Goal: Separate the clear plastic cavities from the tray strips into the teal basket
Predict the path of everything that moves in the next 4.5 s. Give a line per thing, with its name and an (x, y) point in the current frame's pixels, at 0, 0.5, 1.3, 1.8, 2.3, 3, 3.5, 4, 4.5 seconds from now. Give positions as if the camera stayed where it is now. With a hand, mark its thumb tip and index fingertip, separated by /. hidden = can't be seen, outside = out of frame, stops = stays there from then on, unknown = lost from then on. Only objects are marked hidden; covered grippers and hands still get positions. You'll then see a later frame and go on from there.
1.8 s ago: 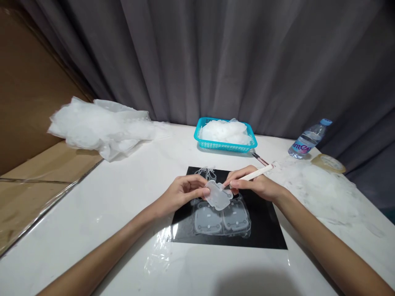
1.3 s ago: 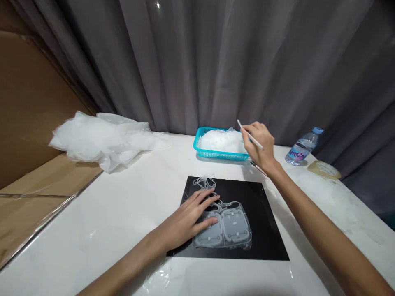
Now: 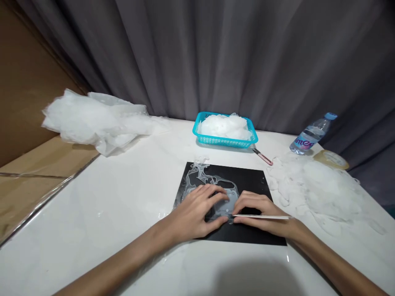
white craft knife: (260, 216) (261, 221) (265, 239) (264, 241) (267, 236) (256, 240) (257, 235) (268, 210) (262, 169)
clear plastic cavity: (226, 204) (226, 204) (226, 204) (226, 204) (226, 204) (226, 204) (225, 194) (230, 187) (223, 186)
clear plastic cavity: (201, 215) (201, 215) (201, 215) (201, 215) (201, 215) (201, 215) (201, 215) (205, 192) hidden
left hand: (226, 218)/(229, 203) (227, 218)/(229, 213) (229, 217)/(229, 210) (229, 218)/(233, 205) (229, 220)/(230, 197) (230, 218)/(230, 200) (231, 210)/(230, 222) (221, 212)/(215, 221) (219, 202)/(205, 192)
right hand: (236, 223)/(234, 220) (235, 222)/(232, 221) (237, 220)/(236, 224) (236, 221)/(234, 219) (241, 228)/(236, 223) (232, 220)/(229, 213) (235, 208)/(228, 201) (249, 180)/(244, 182) (232, 175)/(231, 184)

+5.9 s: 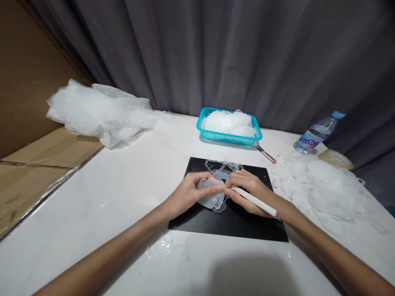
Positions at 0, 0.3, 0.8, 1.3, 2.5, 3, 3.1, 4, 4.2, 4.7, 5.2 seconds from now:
white craft knife: (254, 200) (276, 184) (257, 203) (258, 210) (264, 200) (258, 218) (258, 220) (247, 193) (246, 192) (250, 190) (243, 178)
clear plastic cavity: (211, 193) (187, 175) (215, 185) (218, 186) (223, 190) (223, 190) (222, 192) (201, 111) (209, 120) hidden hidden
clear plastic cavity: (223, 178) (229, 180) (227, 180) (227, 180) (227, 180) (227, 180) (227, 180) (227, 180) (227, 180) (229, 183) (228, 185)
clear plastic tray strip: (225, 169) (231, 169) (224, 163) (224, 163) (224, 163) (224, 163) (224, 163) (224, 163) (224, 163) (227, 164) (219, 165)
left hand: (226, 188)/(221, 192) (202, 170)/(199, 175) (214, 180)/(214, 182) (217, 188)/(217, 186) (216, 187)/(210, 190) (217, 189)/(216, 192) (217, 189)/(217, 192) (199, 120)/(195, 121) (212, 123)/(210, 121) (222, 200)/(220, 182) (220, 198)/(216, 197)
right hand: (225, 191)/(227, 196) (249, 177)/(252, 184) (227, 185)/(225, 185) (230, 187)/(228, 187) (238, 186)/(236, 177) (233, 194)/(229, 192) (232, 196)/(228, 193) (228, 185)/(228, 177) (228, 184)/(228, 176) (234, 175)/(231, 174) (230, 173)/(222, 165)

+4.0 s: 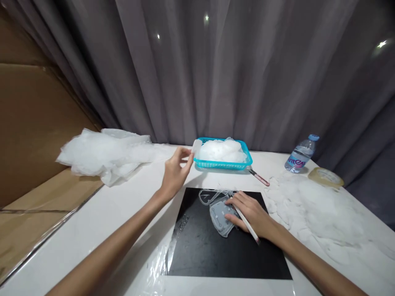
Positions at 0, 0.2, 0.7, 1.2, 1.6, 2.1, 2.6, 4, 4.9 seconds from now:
white craft knife: (246, 223) (245, 222) (249, 220) (240, 207) (253, 222) (259, 247) (258, 243) (257, 255) (260, 263)
clear plastic cavity: (197, 147) (205, 152) hidden hidden hidden hidden hidden hidden hidden
clear plastic cavity: (222, 217) (222, 217) (224, 215) (224, 217) (223, 224) (222, 228) stops
clear plastic tray strip: (214, 197) (214, 197) (220, 198) (213, 198) (214, 198) (222, 203) stops
left hand: (195, 155)/(192, 156) (208, 155)/(206, 153) (221, 234)/(219, 213) (219, 231)/(215, 230) (222, 238)/(220, 240) (220, 242)/(225, 238) (221, 247)/(229, 235) (221, 246)/(228, 237) (221, 248)/(228, 239)
right hand: (227, 216)/(226, 206) (226, 214)/(226, 205) (232, 204)/(229, 203) (228, 202)/(219, 194) (230, 210)/(219, 203) (237, 246)/(233, 247) (236, 248)/(231, 251) (233, 251)/(228, 251) (236, 253)/(233, 258)

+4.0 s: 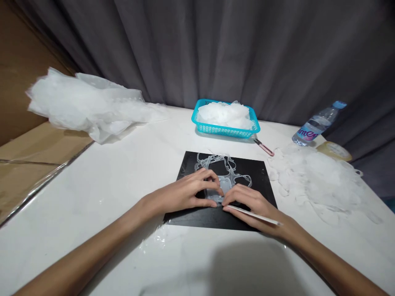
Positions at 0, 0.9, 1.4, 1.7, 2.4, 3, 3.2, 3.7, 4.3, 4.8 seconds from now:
white craft knife: (252, 215) (254, 221) (254, 210) (253, 211) (258, 207) (261, 213) (255, 218) (249, 223) (242, 217) (286, 173)
clear plastic cavity: (218, 189) (218, 189) (218, 189) (218, 189) (218, 189) (218, 189) (218, 189) (219, 182) (220, 178) (243, 164)
clear plastic tray strip: (221, 166) (221, 166) (221, 166) (221, 166) (221, 166) (221, 166) (221, 166) (221, 166) (221, 166) (222, 176)
left hand: (216, 205)/(223, 198) (217, 207)/(223, 200) (217, 206)/(224, 200) (216, 206)/(222, 201) (216, 206)/(223, 199) (216, 207)/(223, 200) (216, 207)/(224, 197) (216, 192)/(202, 192) (216, 189)/(212, 197) (204, 194)/(197, 199)
right hand: (229, 210)/(224, 210) (231, 212)/(228, 216) (229, 209)/(228, 209) (228, 208)/(227, 209) (231, 206)/(233, 209) (236, 207)/(234, 212) (231, 207)/(228, 212) (225, 197)/(218, 191) (224, 195)/(216, 192) (261, 157)/(257, 160)

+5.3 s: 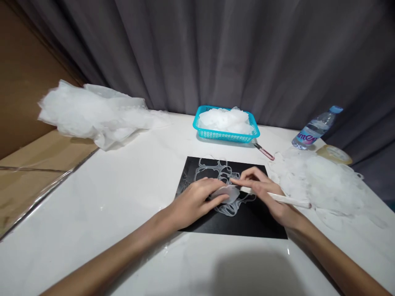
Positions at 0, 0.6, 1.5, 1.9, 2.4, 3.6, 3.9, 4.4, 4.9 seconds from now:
white craft knife: (275, 197) (248, 214) (246, 210) (239, 216) (244, 212) (246, 210) (261, 191) (259, 188) (334, 150)
clear plastic cavity: (227, 194) (217, 197) (218, 195) (218, 193) (214, 198) (204, 196) (210, 198) (221, 197) (222, 197)
clear plastic tray strip: (221, 176) (223, 173) (227, 177) (227, 176) (228, 178) (226, 183) (233, 183) (238, 182) hidden
left hand: (228, 197)/(229, 195) (230, 192)/(228, 189) (228, 203)/(226, 186) (227, 197)/(226, 187) (225, 203)/(219, 197) (216, 185)/(207, 191) (217, 184)/(215, 190) (221, 191)/(220, 194) (222, 184)/(218, 185)
right hand: (254, 184)/(234, 179) (233, 195)/(228, 195) (234, 204)/(232, 205) (237, 196)/(233, 201) (236, 205)/(230, 195) (238, 197)/(240, 202) (255, 180)/(255, 185) (256, 179)/(257, 180) (328, 152)/(344, 138)

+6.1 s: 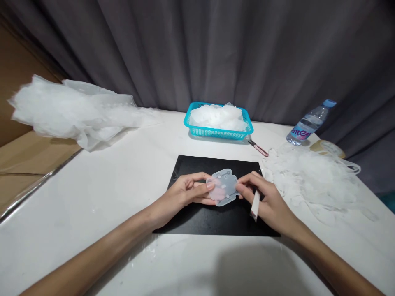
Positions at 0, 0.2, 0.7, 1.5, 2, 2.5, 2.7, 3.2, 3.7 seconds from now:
white craft knife: (256, 204) (260, 203) (259, 213) (258, 217) (252, 228) (247, 230) (250, 231) (244, 239) (243, 228)
clear plastic cavity: (223, 187) (223, 188) (221, 185) (225, 191) (223, 192) (221, 201) (224, 200) (220, 203) (224, 198)
left hand: (217, 185)/(220, 189) (218, 187)/(221, 188) (215, 180)/(216, 170) (221, 193)/(224, 191) (222, 198)/(221, 191) (220, 204)/(225, 201) (218, 204)/(228, 203) (219, 207)/(225, 200) (215, 194)/(218, 194)
right hand: (238, 187)/(237, 194) (239, 186)/(238, 188) (238, 191)/(232, 185) (240, 193)/(232, 195) (239, 196)/(235, 195) (237, 199)/(234, 196) (236, 200)/(234, 194) (233, 202)/(232, 202) (228, 204)/(231, 196)

